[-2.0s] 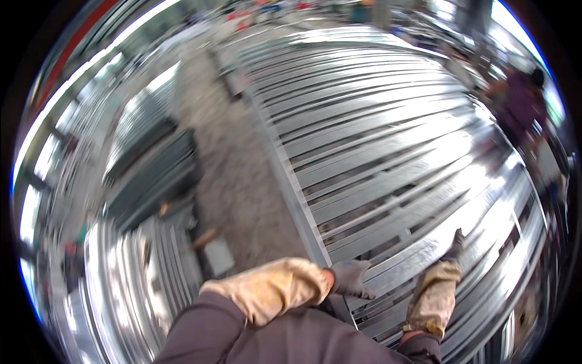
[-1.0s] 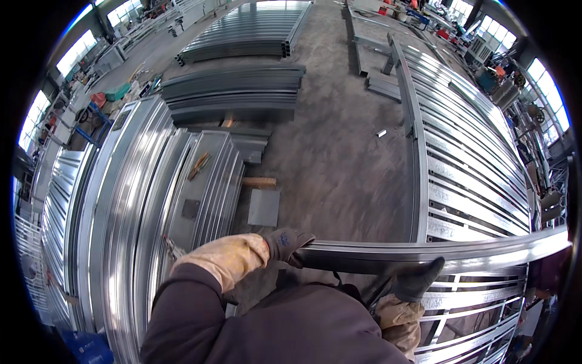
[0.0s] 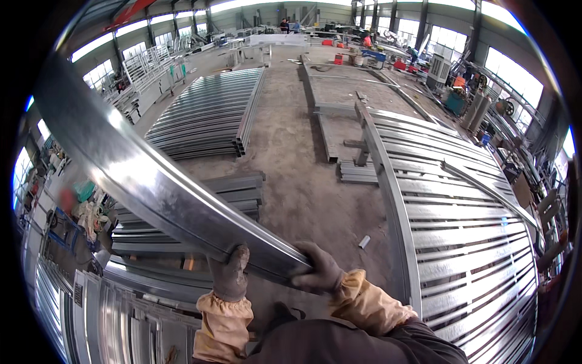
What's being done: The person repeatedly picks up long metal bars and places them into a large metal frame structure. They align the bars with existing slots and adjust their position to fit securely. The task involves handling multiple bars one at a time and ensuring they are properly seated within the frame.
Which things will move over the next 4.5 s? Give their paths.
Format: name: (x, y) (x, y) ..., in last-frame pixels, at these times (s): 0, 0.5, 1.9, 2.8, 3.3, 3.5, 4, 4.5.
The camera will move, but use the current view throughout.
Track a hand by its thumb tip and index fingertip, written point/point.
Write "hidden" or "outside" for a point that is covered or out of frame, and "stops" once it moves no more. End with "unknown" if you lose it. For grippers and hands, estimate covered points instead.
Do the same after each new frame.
bunch of long galvanized metal bars: (155, 187) (213, 181) (205, 145) (217, 173) (207, 177) (204, 177) (202, 184) (202, 184)
left hand: (239, 247)/(233, 236) (238, 189)/(233, 186) (219, 155)/(220, 162) (272, 182)/(266, 187) (272, 186)/(267, 192) (268, 204)/(270, 211) (255, 224)/(261, 235) (254, 228)/(261, 238)
right hand: (295, 283)/(297, 246) (331, 215)/(327, 192) (280, 133)/(284, 135) (249, 176)/(249, 173) (249, 174)/(249, 172) (251, 175)/(250, 173) (273, 167)/(274, 167) (267, 167)/(268, 168)

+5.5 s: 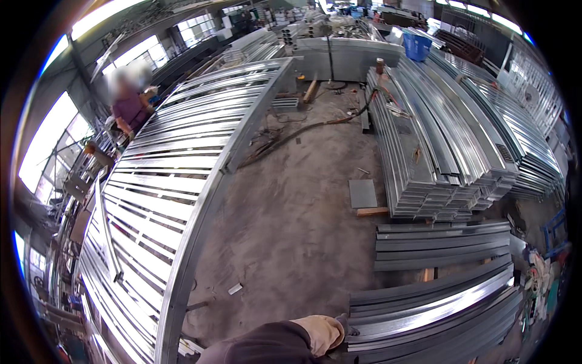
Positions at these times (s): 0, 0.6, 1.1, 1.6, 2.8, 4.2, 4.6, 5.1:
long galvanized metal bar: (441, 307) (390, 312) (359, 265) (401, 173) (264, 75) (239, 77) (246, 68) (248, 66)
left hand: (360, 334)/(350, 321) (279, 306)/(274, 288) (231, 201)/(227, 190) (289, 151)/(288, 144) (309, 115)/(298, 120) (304, 76)/(306, 84) (287, 69)/(289, 73) (287, 65)/(289, 68)
right hand: outside (414, 321)/(407, 316) (402, 286)/(399, 279) (446, 188)/(441, 183) (266, 75)/(264, 80) (245, 79)/(243, 81) (244, 79)/(243, 81) (246, 75)/(245, 78)

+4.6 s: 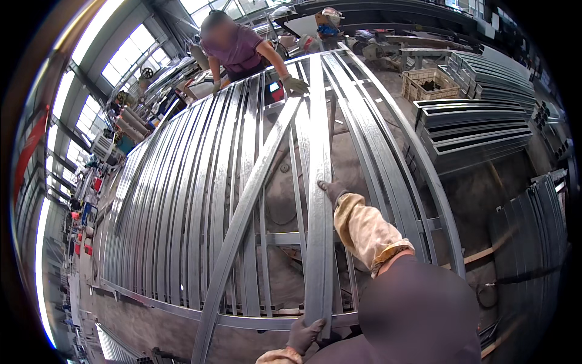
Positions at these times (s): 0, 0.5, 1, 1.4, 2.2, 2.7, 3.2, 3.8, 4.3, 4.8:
long galvanized metal bar: (319, 177) (339, 172) (355, 233) (361, 240) (363, 241) (351, 242) (351, 242) (317, 237) (351, 240) (351, 240)
left hand: (323, 320)/(321, 323) (365, 299)/(362, 304) (331, 290)/(329, 285) (317, 318)/(315, 309) (300, 329)/(299, 322) (267, 319)/(263, 314) (244, 325)/(240, 321) (240, 318)/(233, 310) (260, 300)/(239, 285) (250, 299)/(234, 285)
right hand: (318, 181)/(322, 176) (338, 172)/(339, 169) (362, 252)/(364, 252) (368, 250)/(371, 249) (370, 250)/(379, 241) (321, 263)/(332, 268) (333, 256)/(344, 260) (326, 259)/(345, 260) (323, 262)/(342, 260) (314, 263)/(333, 262)

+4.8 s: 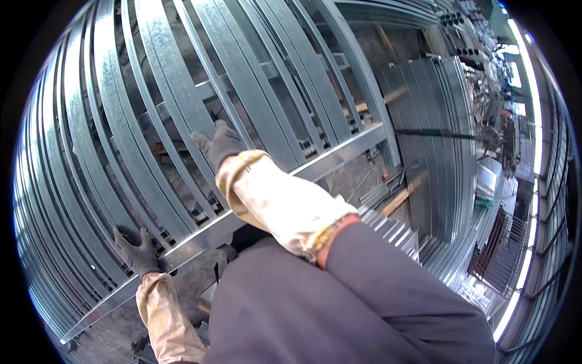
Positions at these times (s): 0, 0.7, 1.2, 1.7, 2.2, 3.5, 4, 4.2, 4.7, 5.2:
left hand: (140, 231)/(114, 227) (140, 233)/(118, 231) (145, 232)/(122, 231) (134, 247)/(113, 246) (123, 253)/(99, 248) (105, 263)/(82, 257) (103, 265)/(78, 258) (102, 263)/(76, 255) (88, 283)/(71, 275) (92, 279)/(71, 267)
right hand: (193, 136)/(218, 127) (303, 95)/(330, 72) (292, 92)/(308, 69) (219, 150)/(238, 109) (233, 138)/(250, 99) (254, 146)/(274, 118) (247, 148)/(268, 118) (247, 149)/(271, 117) (89, 273)/(91, 240) (91, 266)/(94, 237)

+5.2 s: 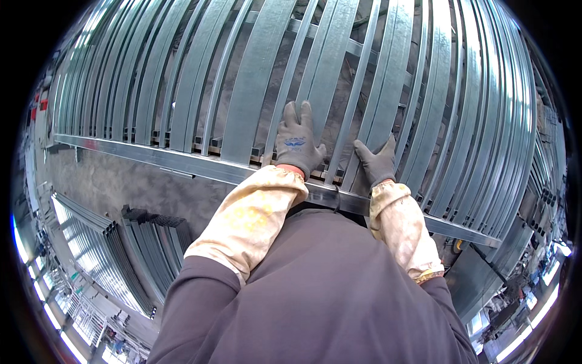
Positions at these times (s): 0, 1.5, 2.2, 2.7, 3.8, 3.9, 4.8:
wide flat galvanized metal bar: (257, 68) (261, 63) (257, 57) (257, 57) (267, 39) (266, 36) (261, 46)
left hand: (320, 146)/(302, 102) (251, 100)/(245, 98) (203, 114)/(183, 82) (210, 112)/(204, 84) (258, 125)/(251, 86) stops
right hand: (355, 144)/(385, 133) (362, 141)/(398, 135) (363, 141)/(397, 134) (360, 141)/(395, 135) (365, 135)/(375, 143) (365, 134)/(374, 142) (374, 136)/(385, 144)

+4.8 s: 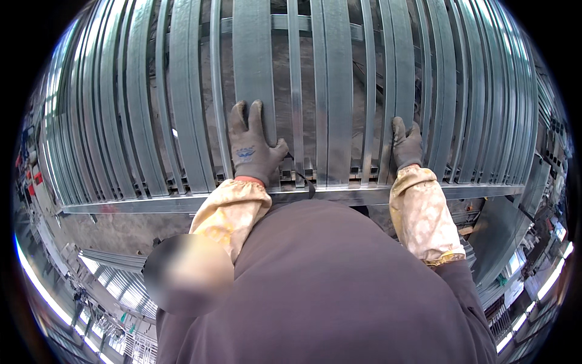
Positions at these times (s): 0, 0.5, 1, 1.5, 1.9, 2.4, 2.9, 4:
wide flat galvanized metal bar: (253, 59) (247, 59) (256, 67) (257, 47) (253, 39) (225, 24) (203, 47) (334, 7)
left hand: (279, 142)/(258, 102) (295, 174)/(269, 138) (272, 128)/(248, 119) (273, 121)/(251, 120) (274, 123)/(251, 120) (238, 123)/(233, 123) (242, 118)/(231, 123) (278, 118)/(297, 116)
right hand: (393, 119)/(403, 121) (406, 115)/(416, 112) (404, 110)/(408, 118) (401, 113)/(405, 115) (402, 112)/(405, 116) (391, 115)/(397, 116) (391, 108)/(395, 113) (302, 121)/(317, 113)

